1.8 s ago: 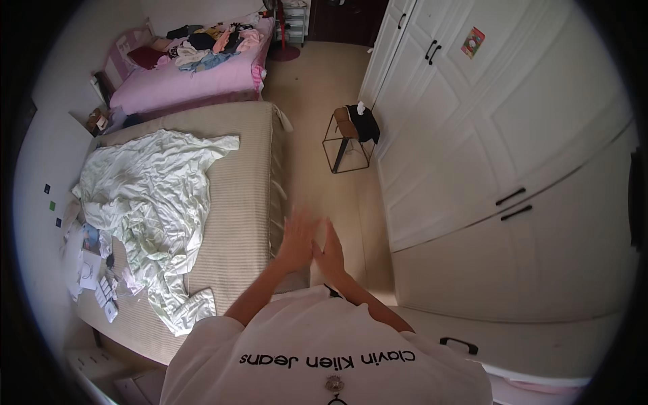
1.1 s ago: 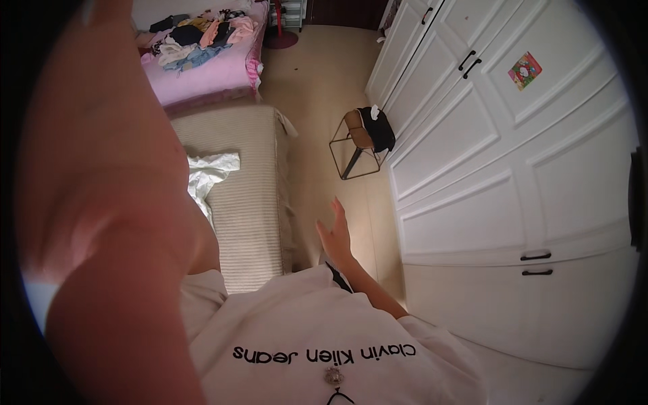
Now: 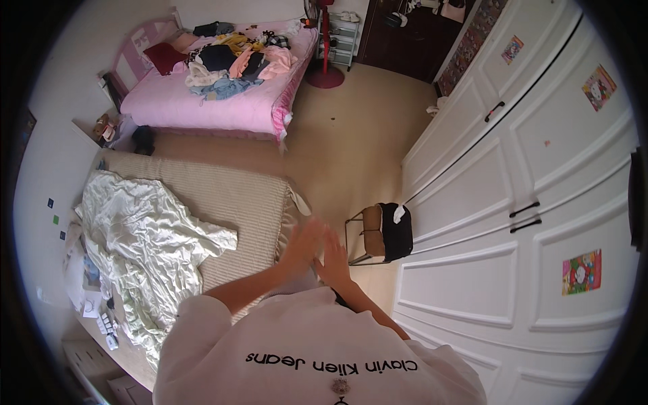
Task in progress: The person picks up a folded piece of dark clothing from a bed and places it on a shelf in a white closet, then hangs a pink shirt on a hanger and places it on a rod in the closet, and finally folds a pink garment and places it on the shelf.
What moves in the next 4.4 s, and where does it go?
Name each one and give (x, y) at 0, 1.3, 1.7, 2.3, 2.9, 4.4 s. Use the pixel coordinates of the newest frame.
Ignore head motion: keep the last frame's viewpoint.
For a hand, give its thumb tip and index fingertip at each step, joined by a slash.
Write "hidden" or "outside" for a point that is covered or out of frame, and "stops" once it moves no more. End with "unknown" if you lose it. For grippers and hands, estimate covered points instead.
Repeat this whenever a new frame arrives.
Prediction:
left hand: (312, 249)/(320, 225) (300, 128)/(297, 112) (302, 95)/(296, 82) (274, 93)/(266, 83) (222, 94)/(216, 88) (208, 60)/(202, 53)
right hand: (319, 256)/(326, 231) (301, 128)/(300, 114) (303, 93)/(299, 85) (275, 89)/(269, 85) (221, 88)/(217, 84) (217, 62)/(216, 71)

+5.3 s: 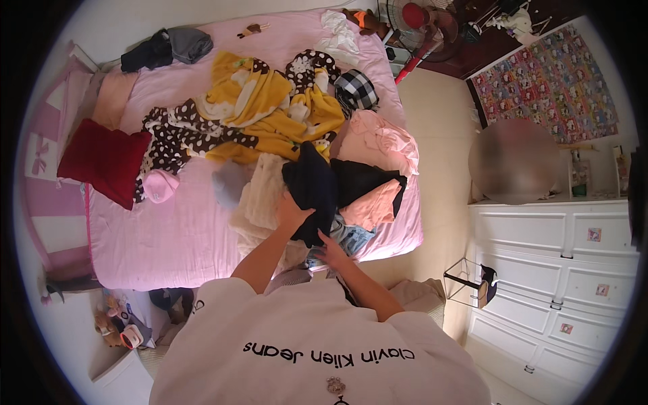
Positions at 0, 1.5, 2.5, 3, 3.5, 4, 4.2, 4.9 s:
folded navy blue garment: (312, 192) (455, 311) (502, 287) (510, 289) (529, 304) (518, 333) (517, 342) (507, 367)
left hand: (313, 210)/(289, 194) (452, 349)/(461, 323) (520, 273)/(513, 275) (528, 277)/(522, 280) (544, 293)/(541, 291) (534, 324)/(531, 324) (532, 334)/(528, 334) (522, 360)/(517, 362)
right hand: (320, 230)/(318, 231) (455, 330)/(454, 315) (506, 309)/(509, 296) (510, 312)/(513, 302) (527, 326)/(530, 322) (512, 352)/(515, 350) (510, 359)/(513, 357) (502, 378)/(504, 377)

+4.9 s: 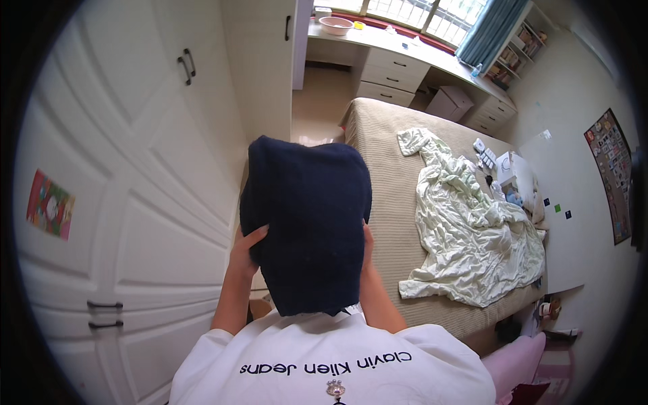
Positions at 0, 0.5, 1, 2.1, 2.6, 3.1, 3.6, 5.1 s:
folded navy blue garment: (307, 223) (370, 94) (376, 65) (341, 13) (338, 2) outside outside (245, 9)
left hand: (266, 229)/(264, 210) (319, 119)/(317, 113) (333, 92)/(332, 91) (318, 31)/(316, 34) (319, 21)/(315, 24) (300, 18)/(295, 23) (275, 9)/(267, 14) (259, 32)/(245, 25)
right hand: (361, 223)/(349, 213) (388, 129)/(381, 120) (390, 107)/(383, 98) (355, 41)/(351, 38) (347, 26)/(343, 24) (325, 20)/(321, 20) (297, 8)/(293, 10) (246, 33)/(239, 26)

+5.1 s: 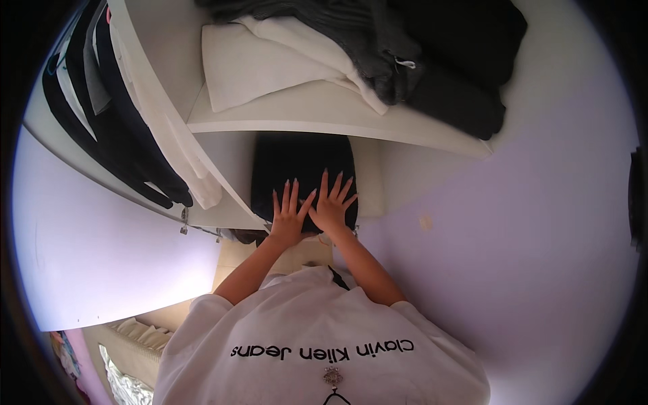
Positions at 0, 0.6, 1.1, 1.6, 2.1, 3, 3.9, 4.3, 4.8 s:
folded navy blue garment: (303, 177) (303, 171) (300, 153) (303, 119) (309, 107) (303, 128) (303, 128) (303, 128) hidden
left hand: (316, 235)/(315, 192) (317, 204)/(316, 166) (308, 185)/(306, 158) (315, 165)/(297, 142) (308, 141)/(291, 122) (294, 211)/(286, 190) (206, 326)/(208, 325) (205, 365)/(201, 360) (177, 359)/(171, 353)
right hand: (311, 202)/(328, 172) (311, 176)/(329, 149) unknown

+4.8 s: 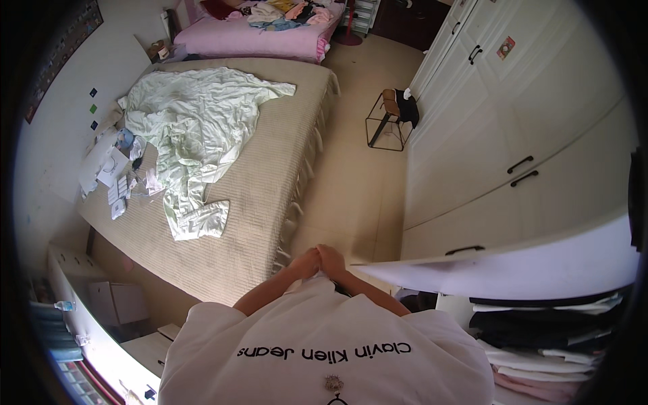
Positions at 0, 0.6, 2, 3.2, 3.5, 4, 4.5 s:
left hand: (318, 268)/(324, 259) (322, 202)/(333, 190) (348, 92)/(352, 83) (355, 44)/(359, 42) (353, 39)/(357, 35) (359, 26)/(362, 22) (355, 23)/(358, 18)
right hand: (320, 256)/(317, 250) (340, 196)/(338, 188) (354, 85)/(356, 83) (359, 44)/(359, 48) (357, 40)/(357, 43) (362, 25)/(361, 28) (357, 21)/(357, 24)

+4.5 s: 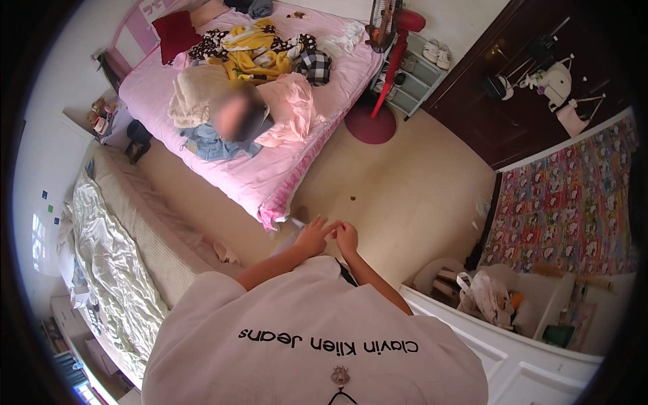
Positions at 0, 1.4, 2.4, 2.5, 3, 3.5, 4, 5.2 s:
light pink shirt: (293, 113) (295, 99) (301, 96) (300, 97) (303, 103) (280, 163) (259, 235) (249, 312)
left hand: (323, 241)/(338, 222) (302, 111)/(300, 102) (323, 102)/(320, 103) (327, 100)/(322, 101) (327, 110)/(322, 110) (293, 162)/(288, 164) (232, 253)/(237, 256) (251, 343)/(252, 343)
right hand: (339, 222)/(335, 229) (310, 111)/(314, 115) (311, 94)/(314, 103) (310, 97)/(313, 104) (307, 96)/(306, 100) (273, 159)/(272, 164) (260, 229)/(247, 230) (240, 310)/(238, 303)

